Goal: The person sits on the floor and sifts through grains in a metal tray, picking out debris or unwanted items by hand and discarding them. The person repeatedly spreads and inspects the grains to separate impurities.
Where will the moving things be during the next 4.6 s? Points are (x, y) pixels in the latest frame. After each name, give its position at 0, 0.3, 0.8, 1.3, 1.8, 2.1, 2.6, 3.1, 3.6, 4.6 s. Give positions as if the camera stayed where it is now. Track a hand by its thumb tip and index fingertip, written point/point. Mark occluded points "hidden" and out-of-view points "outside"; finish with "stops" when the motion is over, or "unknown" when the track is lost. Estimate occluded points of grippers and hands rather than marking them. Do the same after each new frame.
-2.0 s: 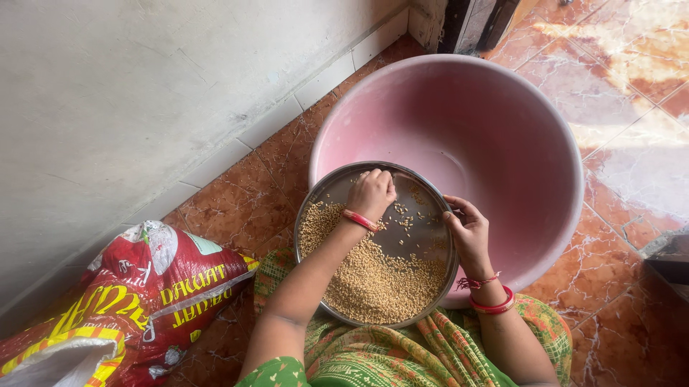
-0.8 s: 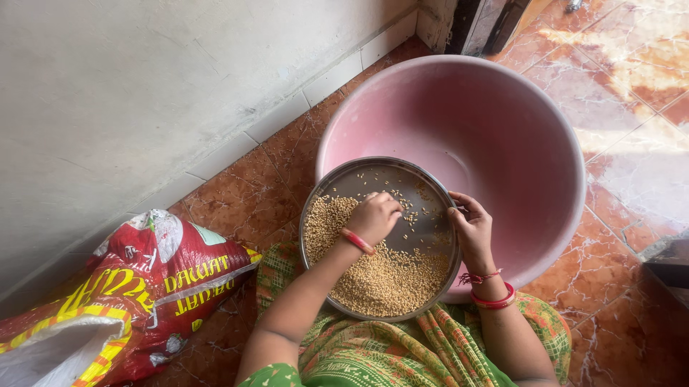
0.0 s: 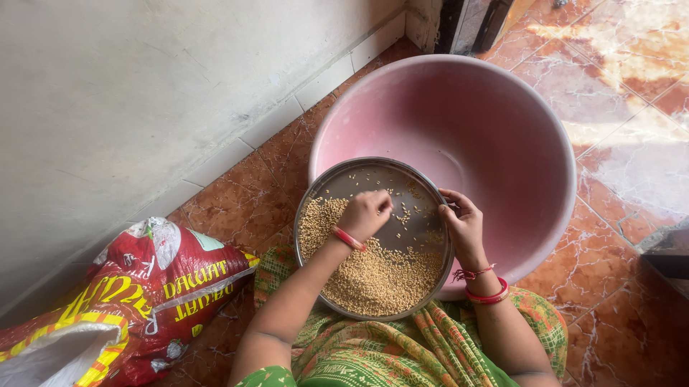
left hand: (390, 206)/(386, 206) (396, 212)/(393, 212) (395, 198)/(394, 200) (402, 194)/(401, 188) (292, 158)/(291, 155) (303, 188)/(302, 185) (398, 255)/(394, 246) (377, 221)/(376, 215) (385, 205)/(382, 207) (401, 181)/(399, 177)

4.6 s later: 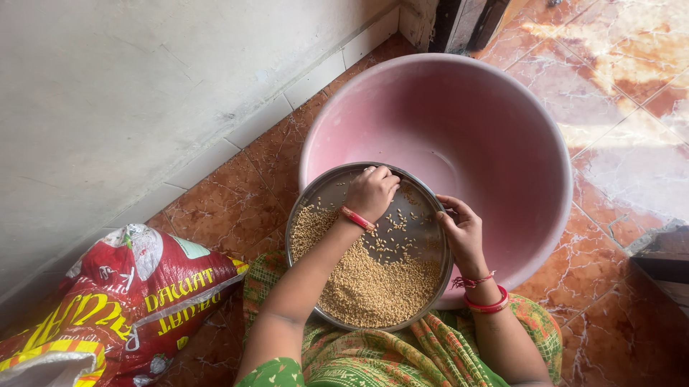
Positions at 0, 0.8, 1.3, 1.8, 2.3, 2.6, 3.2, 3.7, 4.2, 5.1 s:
left hand: (398, 186)/(396, 182) (401, 185)/(400, 184) (333, 196)/(333, 188) (439, 271)/(432, 255) (330, 213)/(329, 203) (384, 230)/(384, 226) (407, 219)/(402, 220) (392, 187)/(390, 186) (381, 189)/(383, 190) (408, 226)/(404, 228)

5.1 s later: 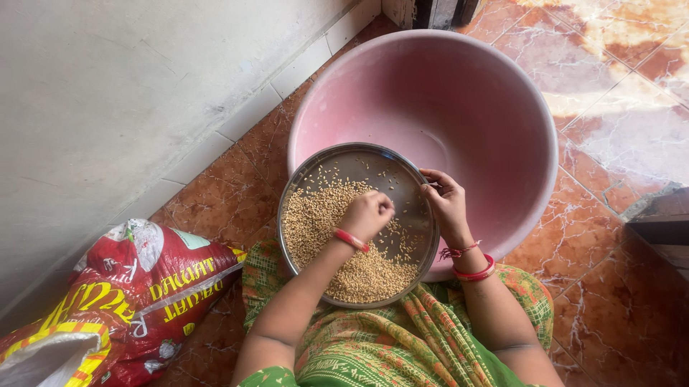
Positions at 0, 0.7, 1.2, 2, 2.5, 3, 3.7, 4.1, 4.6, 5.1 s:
left hand: (391, 208)/(387, 211) (402, 218)/(398, 218) (392, 235)/(390, 231) (402, 259)/(399, 256) (401, 254)/(397, 254) (406, 261)/(402, 256) (319, 197)/(306, 182) (363, 251)/(363, 247) (356, 191)/(352, 189) (349, 180)/(348, 181)

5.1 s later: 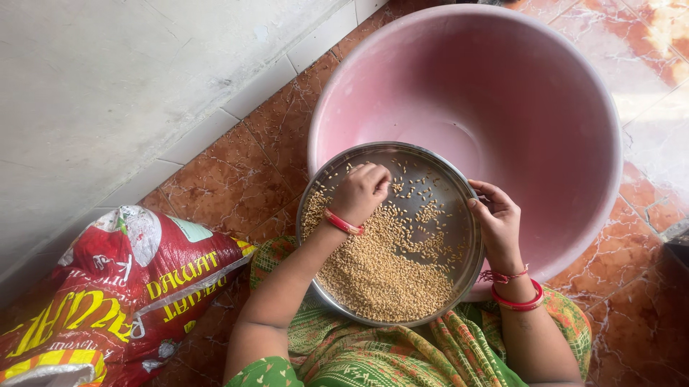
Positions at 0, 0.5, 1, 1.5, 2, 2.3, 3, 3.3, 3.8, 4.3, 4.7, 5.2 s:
left hand: (385, 181)/(383, 181) (394, 185)/(395, 182) (328, 200)/(327, 192) (347, 188)/(343, 185) (289, 168)/(279, 152) (339, 198)/(333, 186) (371, 211)/(376, 202) (384, 209)/(384, 207) (401, 220)/(397, 217) (398, 215)/(395, 212) (368, 191)/(367, 197) (349, 198)/(339, 180)

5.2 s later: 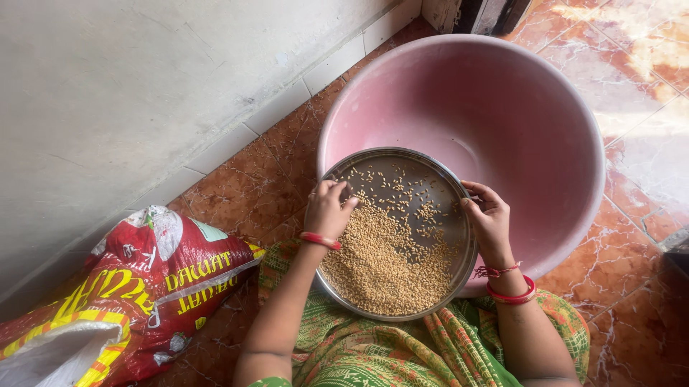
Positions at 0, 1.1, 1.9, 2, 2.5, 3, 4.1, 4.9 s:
round steel tray of grains: (392, 234) (393, 234) (393, 232) (392, 234) (394, 235) (398, 251) (375, 346) (381, 261)
left hand: (355, 202)/(346, 186) (364, 184)/(369, 176) (373, 225)/(377, 224) (356, 205)/(359, 204) (316, 205)/(309, 192) (304, 254)/(308, 240) (273, 330)/(277, 293) (298, 234)/(305, 223)
right hand: (463, 199)/(463, 184) (464, 198)/(464, 182) (464, 198)/(464, 182) (464, 197)/(463, 181) (466, 197)/(464, 182) (476, 202)/(470, 189) (474, 318)/(461, 293) (471, 247)/(468, 230)

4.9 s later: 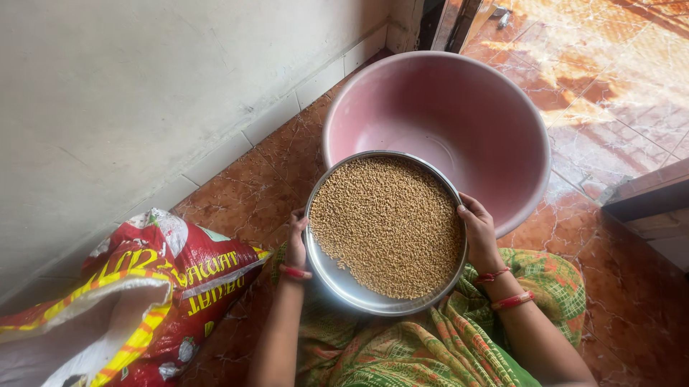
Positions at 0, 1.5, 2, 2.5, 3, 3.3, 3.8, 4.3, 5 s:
round steel tray of grains: (385, 232) (383, 207) stops
left hand: (306, 217)/(309, 211) (313, 199)/(318, 176) (313, 197)/(319, 175) (314, 198)/(319, 176) (314, 197)/(318, 177) (315, 197)/(319, 177) (315, 192)/(316, 177) (348, 196)/(348, 186) (399, 203)/(396, 201)
right hand: (460, 206)/(455, 193) (375, 195)/(376, 164) (411, 187)/(402, 186) (427, 177)/(422, 166) (386, 236)/(376, 234) (424, 190)/(420, 182) (441, 181)/(446, 160) (440, 181)/(438, 168) (440, 186)/(439, 172)

